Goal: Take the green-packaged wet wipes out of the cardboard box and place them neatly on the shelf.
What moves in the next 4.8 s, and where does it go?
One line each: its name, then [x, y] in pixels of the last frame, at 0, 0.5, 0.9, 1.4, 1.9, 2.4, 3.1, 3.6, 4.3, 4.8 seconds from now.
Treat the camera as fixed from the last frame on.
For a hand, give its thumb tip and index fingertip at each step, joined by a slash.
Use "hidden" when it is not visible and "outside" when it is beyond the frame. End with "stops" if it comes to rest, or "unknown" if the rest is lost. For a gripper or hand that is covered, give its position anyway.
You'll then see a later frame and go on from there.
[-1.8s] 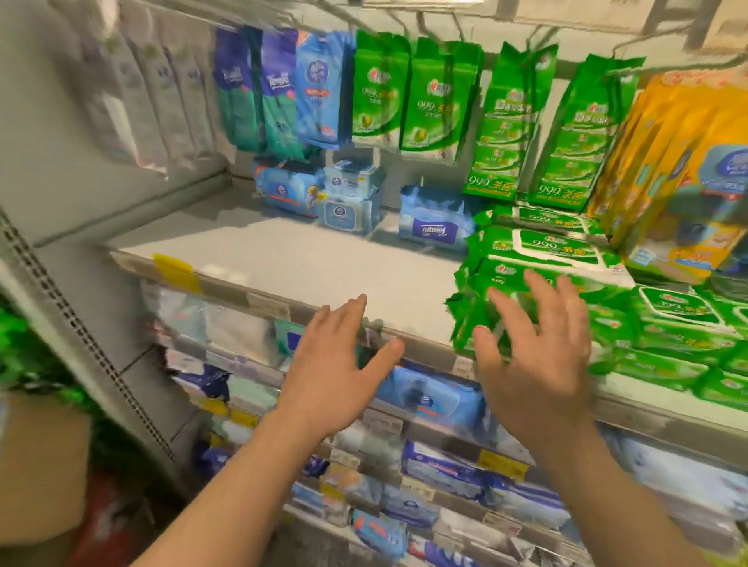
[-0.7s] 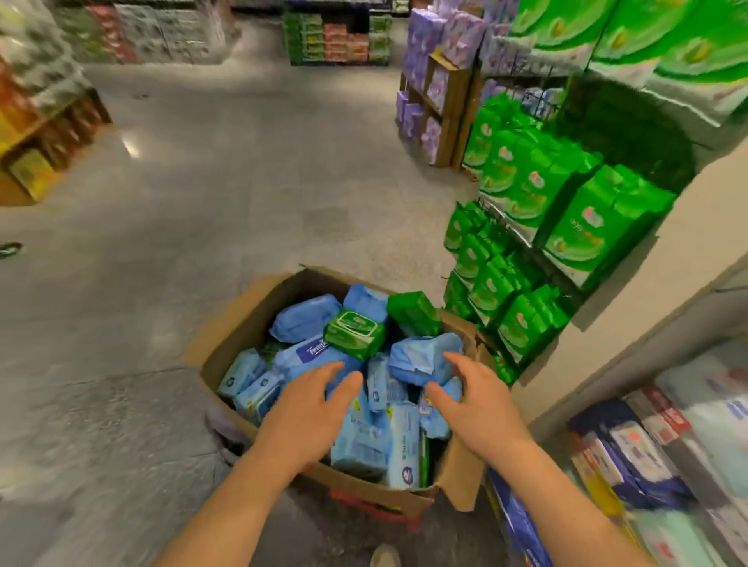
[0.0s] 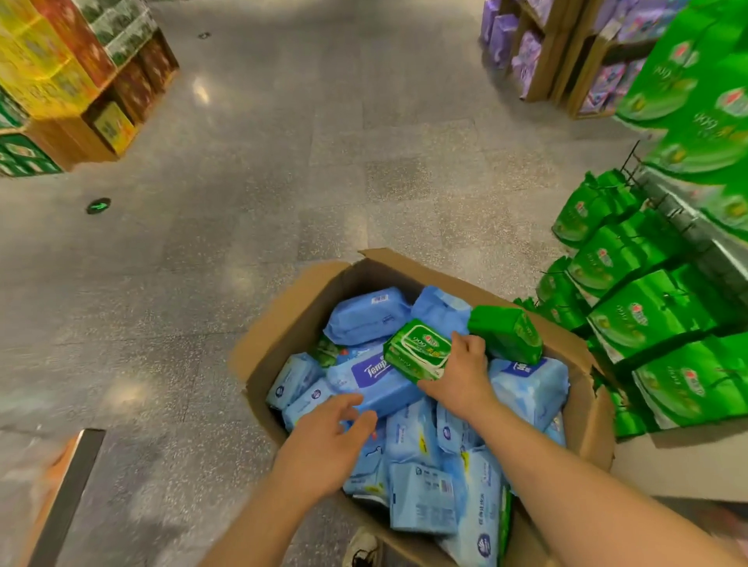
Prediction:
small green wet wipes pack: [418, 350] [456, 439] outside hidden hidden hidden hidden hidden hidden hidden
left hand: [372, 407]/[363, 391] [416, 420]/[405, 392] outside unknown
right hand: [416, 385]/[456, 337] [448, 486]/[475, 426] unknown

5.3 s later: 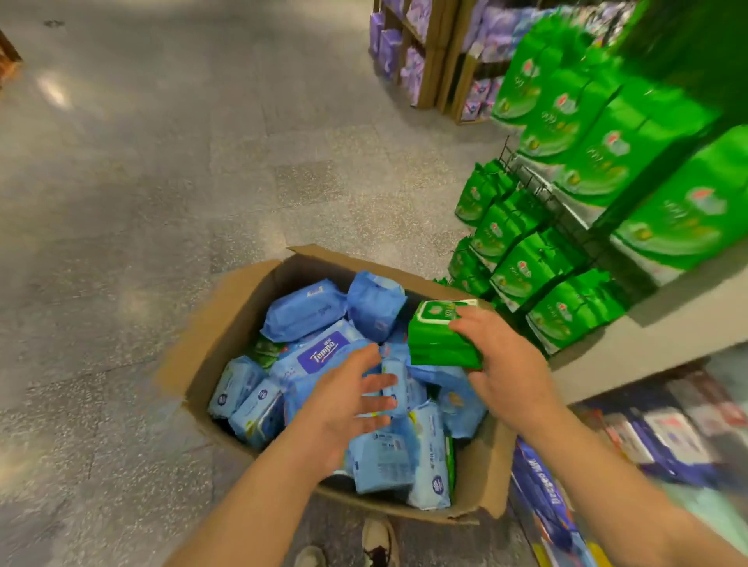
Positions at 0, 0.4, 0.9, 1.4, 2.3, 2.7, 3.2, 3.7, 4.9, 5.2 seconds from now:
small green wet wipes pack: [443, 333] outside hidden hidden hidden hidden hidden hidden hidden hidden
left hand: [380, 349]/[392, 358] [745, 559]/[732, 520] unknown
right hand: [474, 372]/[450, 322] outside unknown

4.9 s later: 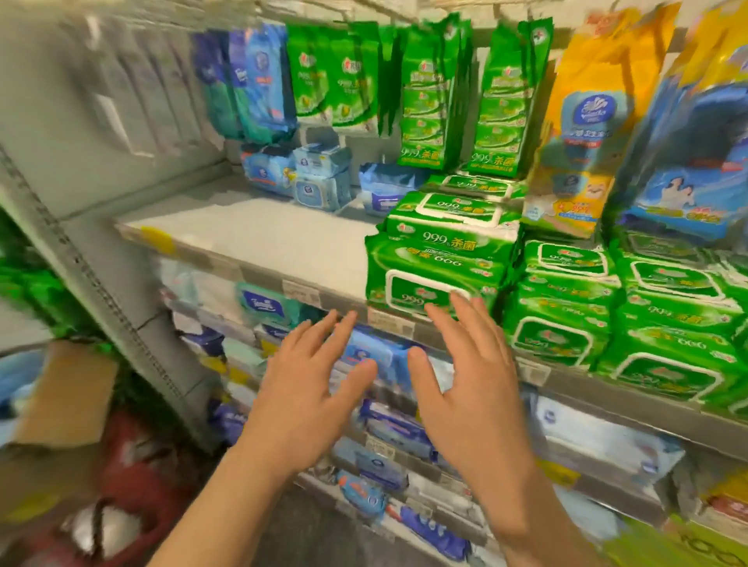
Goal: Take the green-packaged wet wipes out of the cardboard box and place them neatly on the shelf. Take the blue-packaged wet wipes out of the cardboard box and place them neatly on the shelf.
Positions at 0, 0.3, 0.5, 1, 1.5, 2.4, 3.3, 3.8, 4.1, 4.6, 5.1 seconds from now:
blue Tempo wet wipes pack: hidden outside outside outside outside outside [15, 296] [195, 213] [288, 188] [354, 204] [370, 195]
left hand: [369, 362]/[354, 307] [91, 410]/[98, 361] outside outside outside outside [20, 298]/[25, 292] [189, 216]/[183, 194] [272, 191]/[289, 174] [346, 213]/[346, 193] [363, 200]/[356, 212]
right hand: [414, 346]/[428, 301] [163, 397]/[189, 337] outside/[9, 370] outside outside outside [44, 296]/[59, 281] [223, 232]/[243, 217] [301, 206]/[325, 186] [364, 220]/[387, 215] [370, 216]/[401, 209]

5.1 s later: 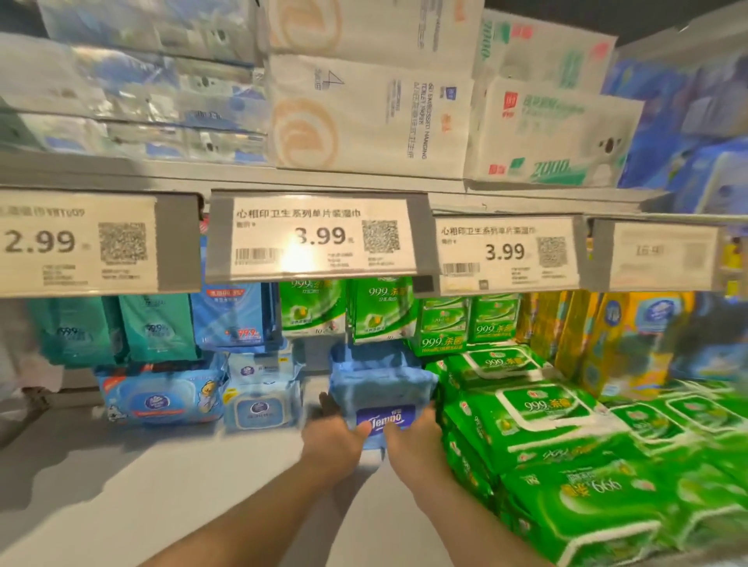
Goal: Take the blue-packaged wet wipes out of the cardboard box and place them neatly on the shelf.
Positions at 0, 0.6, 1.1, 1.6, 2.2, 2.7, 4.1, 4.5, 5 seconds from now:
blue Tempo wet wipes pack: [383, 403] [374, 390] stops
blue Tempo wet wipes pack: hidden hidden hidden hidden hidden hidden [366, 494] [392, 458] [395, 466]
left hand: [365, 408]/[334, 419] outside unknown
right hand: [388, 429]/[411, 402] outside/[195, 525] unknown

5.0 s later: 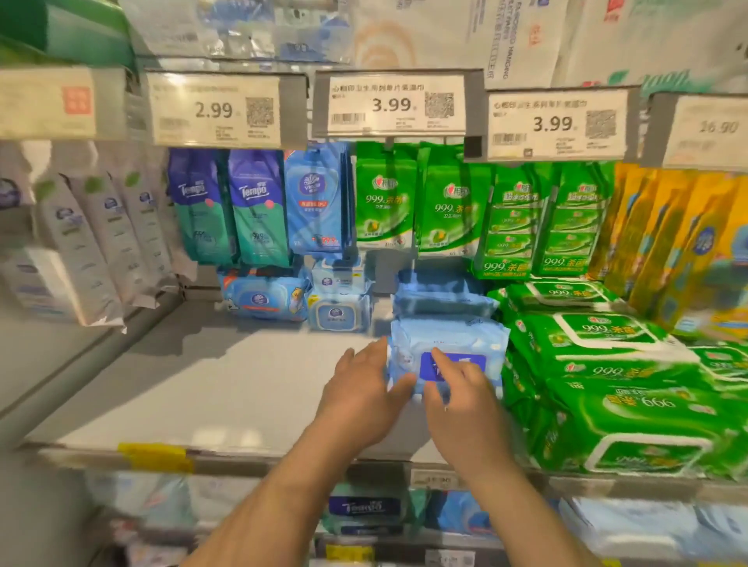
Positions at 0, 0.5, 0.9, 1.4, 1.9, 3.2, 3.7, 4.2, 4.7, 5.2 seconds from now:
blue Tempo wet wipes pack: [449, 357] [441, 342] stops
blue Tempo wet wipes pack: outside outside outside outside outside outside [404, 437] [435, 396] [458, 389] [446, 414]
left hand: [409, 373]/[396, 337] outside unknown
right hand: [431, 383]/[435, 349] [75, 551]/[118, 455] outside outside outside outside [422, 423]/[442, 394] [466, 398]/[474, 360] [467, 402]/[458, 366] [133, 515]/[150, 446]

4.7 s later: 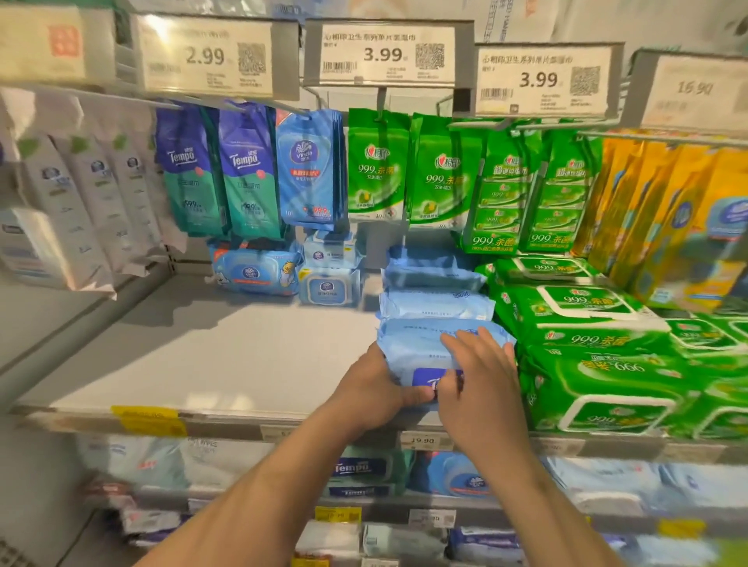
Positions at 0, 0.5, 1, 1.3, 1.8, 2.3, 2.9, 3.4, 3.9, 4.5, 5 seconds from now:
blue Tempo wet wipes pack: [442, 355] [430, 378] [430, 378] [430, 378] [430, 378] [430, 378] [430, 378] [430, 378] [430, 378] [430, 378] hidden
blue Tempo wet wipes pack: outside outside outside outside outside hidden outside [60, 489] [427, 287] [436, 305] hidden
left hand: [437, 395]/[423, 348] [103, 511]/[55, 432] unknown
right hand: [451, 368]/[443, 336] [128, 465]/[142, 404] unknown

